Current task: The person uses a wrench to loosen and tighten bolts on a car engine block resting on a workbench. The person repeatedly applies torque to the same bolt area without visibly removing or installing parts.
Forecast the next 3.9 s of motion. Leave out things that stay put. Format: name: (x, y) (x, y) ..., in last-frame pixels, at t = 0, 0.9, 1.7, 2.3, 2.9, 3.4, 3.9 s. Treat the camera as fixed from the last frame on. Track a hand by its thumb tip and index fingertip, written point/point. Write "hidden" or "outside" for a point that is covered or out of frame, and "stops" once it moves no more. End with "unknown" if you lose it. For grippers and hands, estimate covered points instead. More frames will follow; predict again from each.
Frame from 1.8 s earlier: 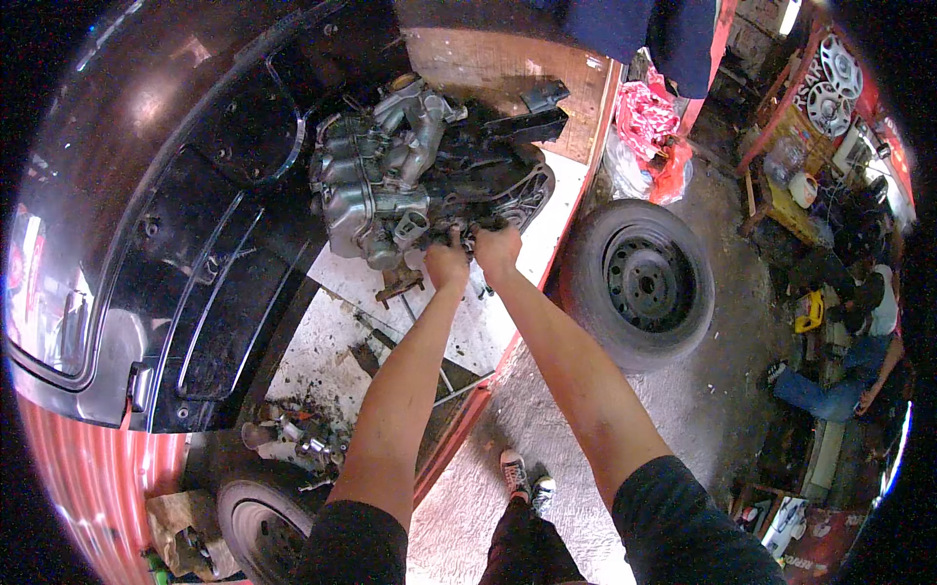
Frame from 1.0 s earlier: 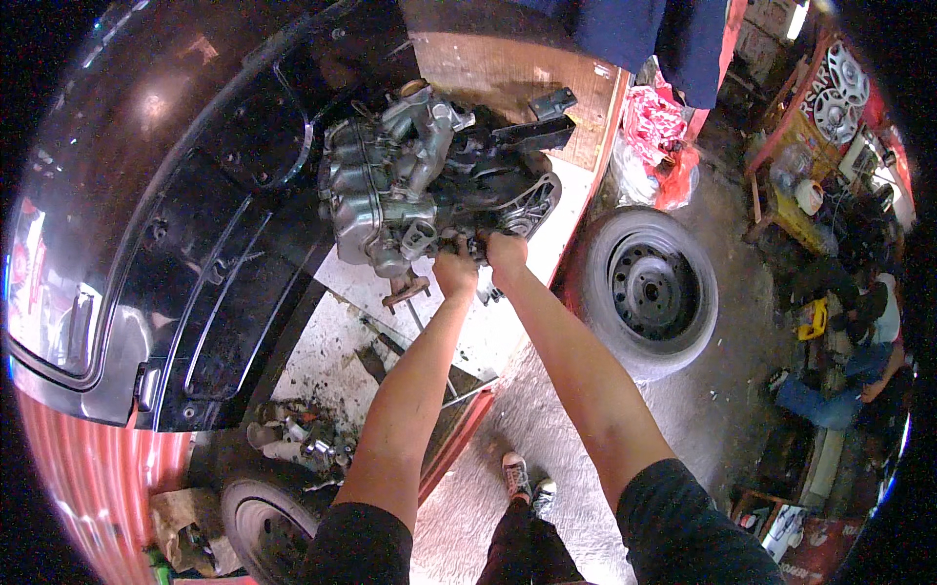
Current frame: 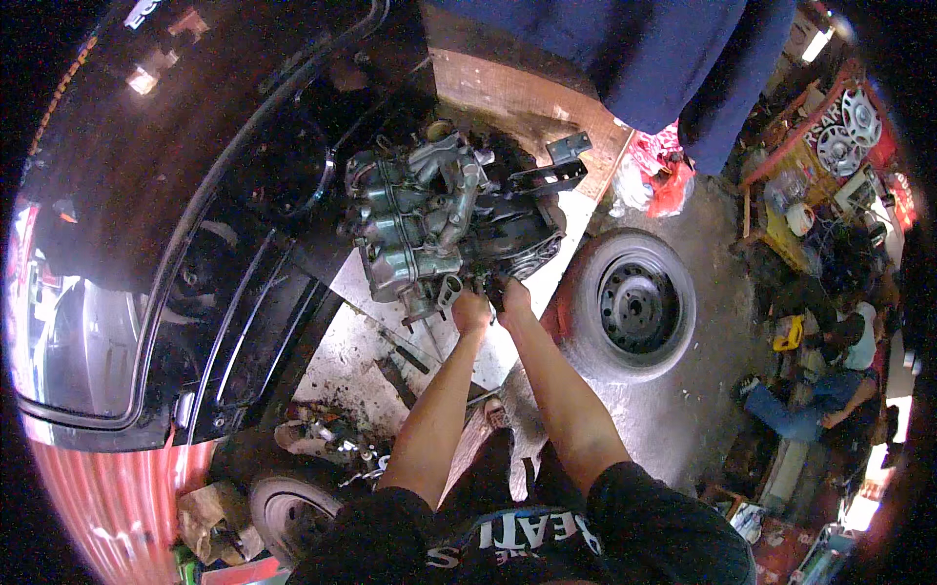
metal T-handle socket wrench: (435, 348) (435, 348) (435, 348) (435, 348) (435, 348) (449, 375) (522, 434)
left hand: (482, 278)/(474, 288) (466, 282)/(451, 286) (455, 312)/(449, 317) (436, 362)/(427, 360) (434, 364)/(428, 361) (410, 381)/(405, 380) (460, 390)/(450, 383)
right hand: (500, 275)/(496, 273) (511, 312)/(507, 309) (501, 327)/(501, 326) (468, 342)/(471, 337) (460, 379)/(468, 369) (464, 404)/(469, 391) (546, 453)/(547, 445)

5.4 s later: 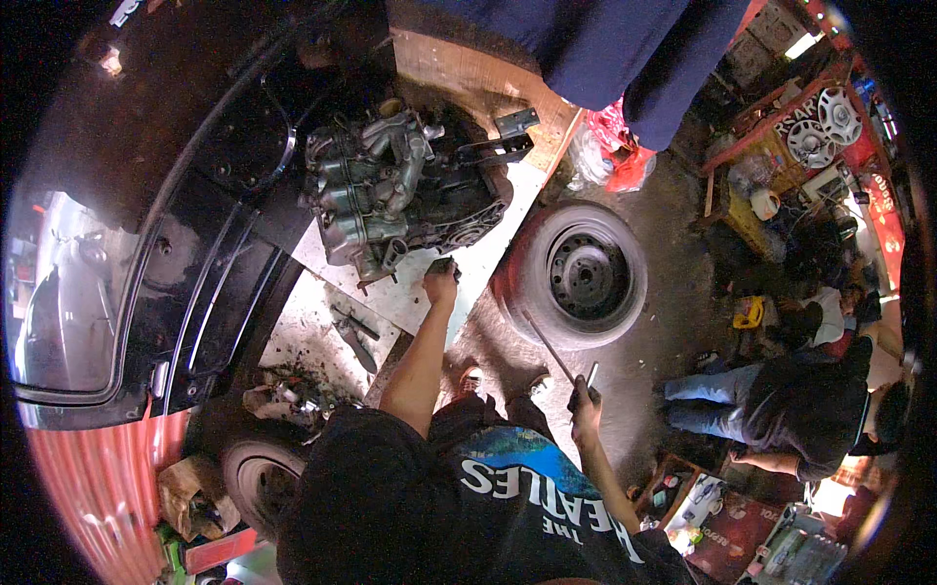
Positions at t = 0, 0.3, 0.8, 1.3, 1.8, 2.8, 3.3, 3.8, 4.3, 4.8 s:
metal T-handle socket wrench: (550, 351) (545, 344) (531, 347) (530, 349) (498, 317) (485, 314) (482, 326) (488, 319) (485, 321) (480, 325)
left hand: (457, 264)/(447, 265) (444, 249)/(441, 252) (448, 249)/(437, 252) (445, 245)/(450, 246) (445, 271)/(450, 273) (469, 276)/(471, 273) stops
right hand: (579, 378)/(580, 396) (567, 365)/(567, 385) (553, 364)/(551, 383) (552, 367)/(547, 385) (530, 342)/(529, 358) (520, 340)/(518, 355) (510, 375)/(529, 352) (508, 361)/(512, 360) (510, 353)/(514, 350) (497, 361)/(500, 355)

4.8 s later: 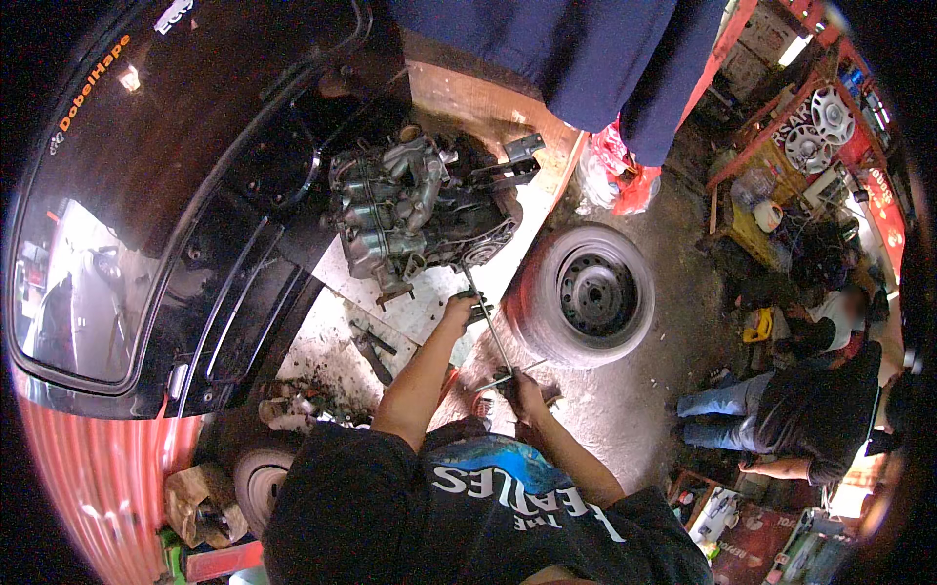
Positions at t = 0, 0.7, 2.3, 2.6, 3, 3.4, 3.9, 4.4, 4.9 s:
right hand: (510, 373)/(513, 369) (523, 382)/(539, 375) (513, 390)/(529, 367) (515, 370)/(511, 368) (512, 377)/(527, 366) (512, 387)/(530, 370) (534, 373)/(506, 386) (525, 379)/(515, 390) (507, 379)/(539, 354)

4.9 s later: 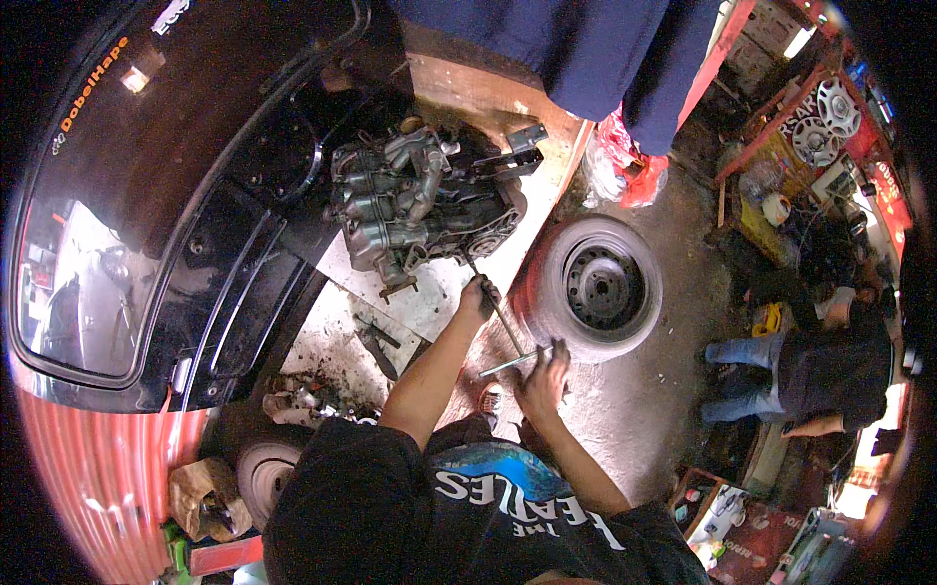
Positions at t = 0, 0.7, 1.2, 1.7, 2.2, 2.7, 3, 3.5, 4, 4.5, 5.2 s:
metal T-handle socket wrench: (499, 314) (508, 312) (495, 322) (493, 322) (496, 320) (490, 316) (492, 319) (496, 317) (527, 332) (558, 348) (549, 350)
left hand: (481, 272)/(481, 279) (502, 269)/(501, 275) (485, 281)/(491, 286) (481, 280)/(486, 286) (483, 279)/(488, 283) (482, 279)/(484, 284) (481, 280)/(482, 284) (486, 280)/(484, 283) (503, 306)/(509, 309) (466, 295)/(457, 290) (484, 262)/(480, 261)
right hand: (511, 372)/(544, 346) (521, 378)/(533, 362) (510, 369)/(509, 369) (508, 367)/(506, 367) (520, 357)/(505, 362) (515, 345)/(501, 355) (530, 359)/(541, 361) (524, 341)/(504, 355) (556, 367)/(544, 378) (588, 384)/(580, 397) (576, 380)/(565, 390)

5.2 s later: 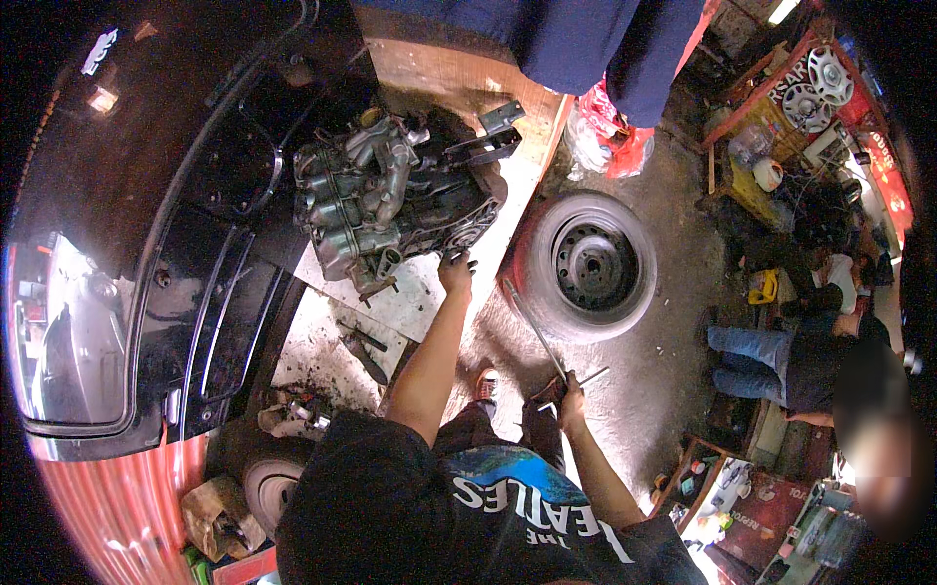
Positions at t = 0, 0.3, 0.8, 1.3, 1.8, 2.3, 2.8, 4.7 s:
metal T-handle socket wrench: (542, 341) (531, 332) (526, 323) (501, 295) (500, 296) (494, 296) (488, 292) (497, 302)
left hand: (466, 252)/(463, 251) (459, 243)/(455, 243) (454, 236)/(453, 236) (444, 242)/(448, 241) (443, 240)/(447, 242) (446, 241)/(446, 238) (450, 242)/(442, 236) (476, 267)/(478, 263)
right hand: (572, 371)/(561, 382) (566, 367)/(554, 367) (562, 360)/(547, 370) (541, 334)/(531, 349) (539, 336)/(525, 346) (530, 340)/(517, 347) (520, 343)/(513, 354) (538, 348)/(502, 357)

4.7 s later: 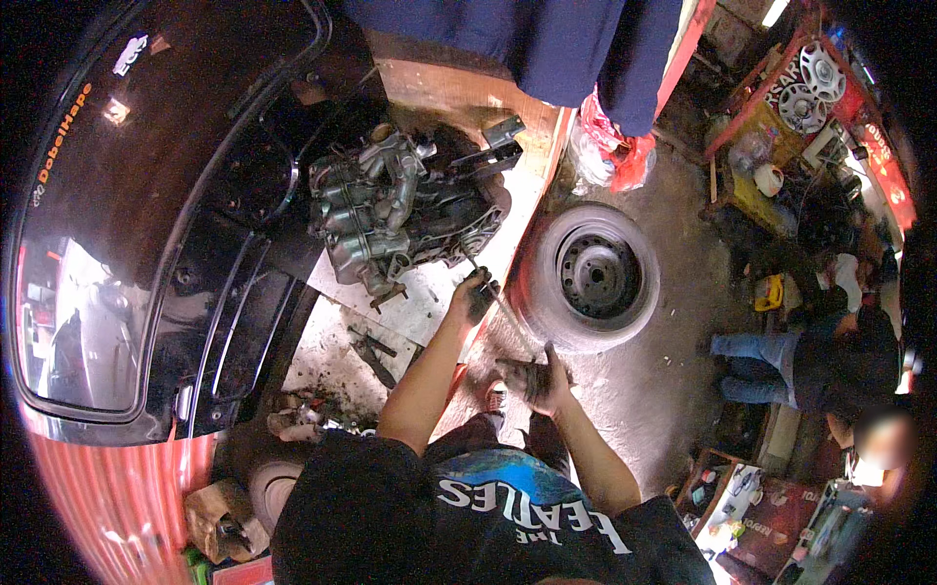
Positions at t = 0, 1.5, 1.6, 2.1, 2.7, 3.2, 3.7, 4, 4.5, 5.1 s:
metal T-handle socket wrench: (502, 307) (498, 307) (501, 311) (516, 288) (493, 318) stops
left hand: (482, 274)/(484, 270) (479, 266)/(484, 270) (480, 266)/(484, 270) (486, 244)/(488, 243) (478, 271)/(482, 273) (480, 269)/(483, 272) (478, 271)/(484, 270) (479, 272)/(483, 271) (478, 271)/(482, 270) (486, 267)/(491, 267)
right hand: (542, 350)/(507, 360) (527, 379)/(525, 352) (531, 368)/(530, 346) (548, 390)/(565, 374) (529, 363)/(543, 350) (532, 361)/(536, 354) (529, 365)/(524, 368) (511, 368)/(521, 354) (514, 372)/(516, 364) (505, 382)/(523, 352)

